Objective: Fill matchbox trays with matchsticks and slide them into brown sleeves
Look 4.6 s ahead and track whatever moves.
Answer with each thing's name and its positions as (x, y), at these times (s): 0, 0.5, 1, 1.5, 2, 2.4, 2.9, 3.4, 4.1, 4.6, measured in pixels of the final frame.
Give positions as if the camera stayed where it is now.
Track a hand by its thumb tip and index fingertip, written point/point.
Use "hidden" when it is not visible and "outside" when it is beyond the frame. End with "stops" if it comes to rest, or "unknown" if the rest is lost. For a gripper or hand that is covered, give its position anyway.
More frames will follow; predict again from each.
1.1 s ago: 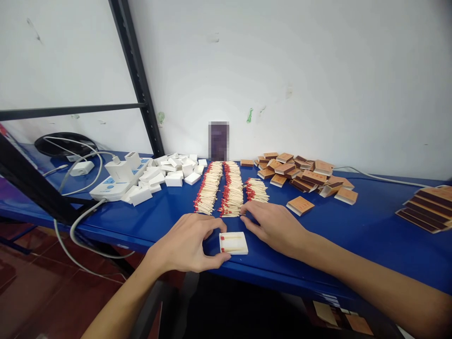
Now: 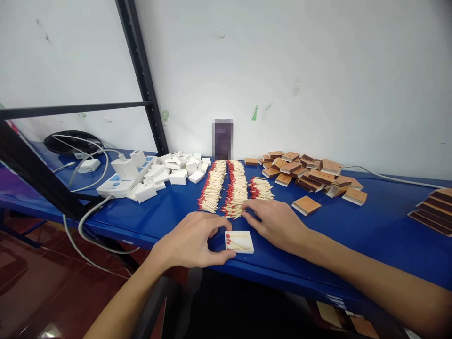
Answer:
left hand: (234, 256)/(228, 237) (234, 254)/(230, 234) (227, 225)/(228, 225) (230, 225)/(230, 228) (229, 218)/(230, 222) (229, 220)/(227, 225) (221, 219)/(212, 233) (204, 272)/(203, 263) (225, 217)/(225, 218) (224, 218)/(222, 224)
right hand: (245, 212)/(243, 212) (246, 217)/(248, 220) (249, 225)/(251, 229) (246, 223)/(242, 226) (250, 216)/(249, 220) (254, 225)/(253, 230) (251, 219)/(248, 224) (253, 221)/(256, 228) (249, 250)/(243, 237) (251, 252)/(246, 246)

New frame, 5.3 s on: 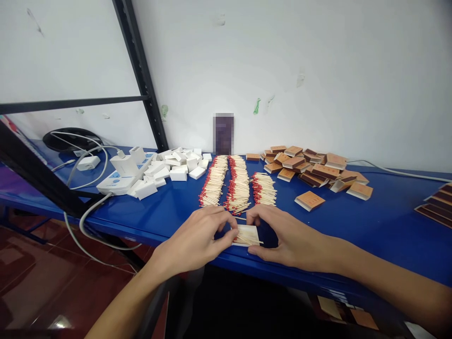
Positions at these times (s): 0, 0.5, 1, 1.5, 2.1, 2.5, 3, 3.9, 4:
left hand: (237, 234)/(236, 235) (243, 249)/(243, 239) (243, 247)/(244, 237) (246, 249)/(243, 237) (249, 255)/(237, 233) (244, 252)/(241, 240) (239, 231)/(238, 225) (237, 210)/(235, 215) (236, 210)/(235, 215)
right hand: (252, 248)/(251, 232) (249, 234)/(254, 243) (247, 249)/(244, 238) (243, 235)/(248, 243) (243, 241)/(244, 246) (252, 218)/(247, 223) (253, 217)/(254, 223) (255, 211)/(251, 209) (253, 210)/(250, 210)

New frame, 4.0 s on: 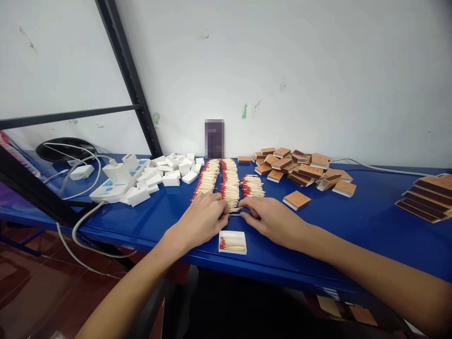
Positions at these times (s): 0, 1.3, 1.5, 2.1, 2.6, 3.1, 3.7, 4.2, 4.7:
red-tipped matchstick: hidden hidden hidden (234, 212) (234, 214) (236, 221) (241, 226) hidden hidden
left hand: (226, 213)/(226, 219) (224, 215)/(224, 217) (224, 217)/(224, 217) (226, 216)/(225, 219) (227, 216)/(224, 217) (225, 221)/(223, 222) (240, 231)/(232, 226) (222, 217)/(223, 222) (214, 209)/(212, 208)
right hand: (243, 213)/(241, 213) (239, 213)/(241, 218) (245, 215)/(249, 222) (247, 220)/(250, 228) (245, 212)/(242, 216) (245, 212)/(247, 219) (245, 230)/(250, 236) (239, 246)/(247, 236) (239, 210)/(241, 215)

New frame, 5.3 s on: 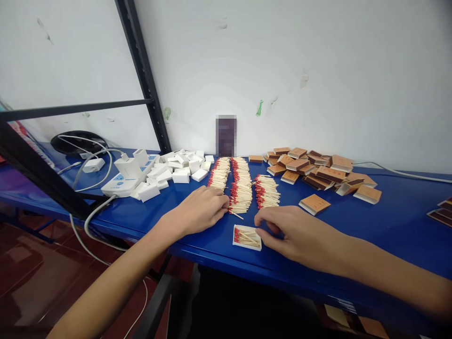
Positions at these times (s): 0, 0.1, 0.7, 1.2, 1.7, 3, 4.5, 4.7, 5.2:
red-tipped matchstick: (237, 216) (237, 216) (243, 223) (243, 222) (248, 231) hidden hidden hidden hidden
left hand: (226, 209)/(223, 211) (228, 209)/(223, 212) (240, 226)/(238, 227) (229, 211)/(231, 213) (232, 213)/(228, 215) (239, 224)/(236, 227) (233, 209)/(228, 213) (239, 222)/(235, 226) (229, 205)/(227, 207)
right hand: (259, 230)/(264, 235) (258, 228)/(261, 232) (259, 212)/(255, 217) (252, 220)/(239, 221) (251, 232)/(260, 237) (252, 214)/(257, 221) (253, 230)/(260, 238) (256, 212)/(262, 219) (243, 218)/(248, 225)

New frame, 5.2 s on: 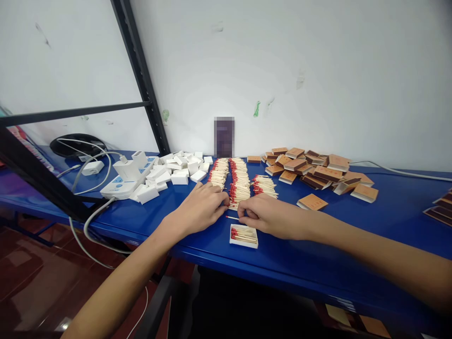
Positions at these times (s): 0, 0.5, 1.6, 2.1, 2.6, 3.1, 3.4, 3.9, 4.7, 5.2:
red-tipped matchstick: (233, 218) (243, 230) hidden hidden hidden hidden hidden hidden hidden hidden
left hand: (227, 206)/(225, 207) (229, 207)/(227, 209) (233, 214)/(231, 218) (228, 208)/(224, 212) (231, 210)/(232, 210) (230, 211)/(227, 215) (236, 220)/(232, 224) (233, 209)/(232, 212) (240, 209)/(238, 213) (243, 244)/(243, 228)
right hand: (241, 218)/(246, 226) (253, 226)/(264, 235) (254, 212)/(268, 224) (249, 212)/(249, 215) (249, 212)/(249, 216) (252, 214)/(253, 218) (250, 214)/(249, 217) (249, 214)/(249, 220) (255, 216)/(250, 221) (257, 242)/(248, 237)

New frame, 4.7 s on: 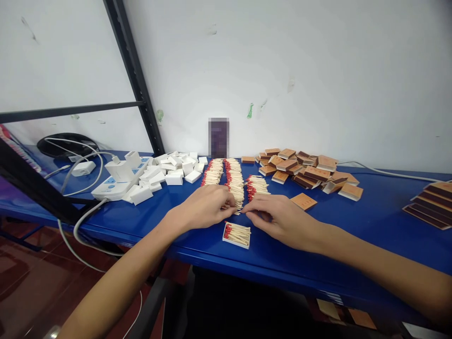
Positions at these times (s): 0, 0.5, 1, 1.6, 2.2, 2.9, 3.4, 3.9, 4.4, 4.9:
red-tipped matchstick: hidden hidden hidden hidden hidden (233, 216) (232, 219) (252, 239) (252, 242) (245, 239)
left hand: (233, 209)/(232, 213) (236, 244)/(236, 228) (236, 248)/(232, 214) (237, 249)/(234, 224) (235, 249)/(239, 226) (227, 215)/(227, 216) (226, 215)/(224, 218) (239, 230)/(235, 232) (228, 209)/(226, 211) (231, 210)/(229, 212)
right hand: (248, 215)/(243, 220) (249, 241)/(241, 236) (256, 241)/(244, 223) (257, 244)/(247, 228) (254, 246)/(242, 241) (245, 213)/(247, 218) (253, 233)/(257, 237) (259, 202)/(263, 208) (255, 233)/(266, 237) (256, 240)/(266, 248)

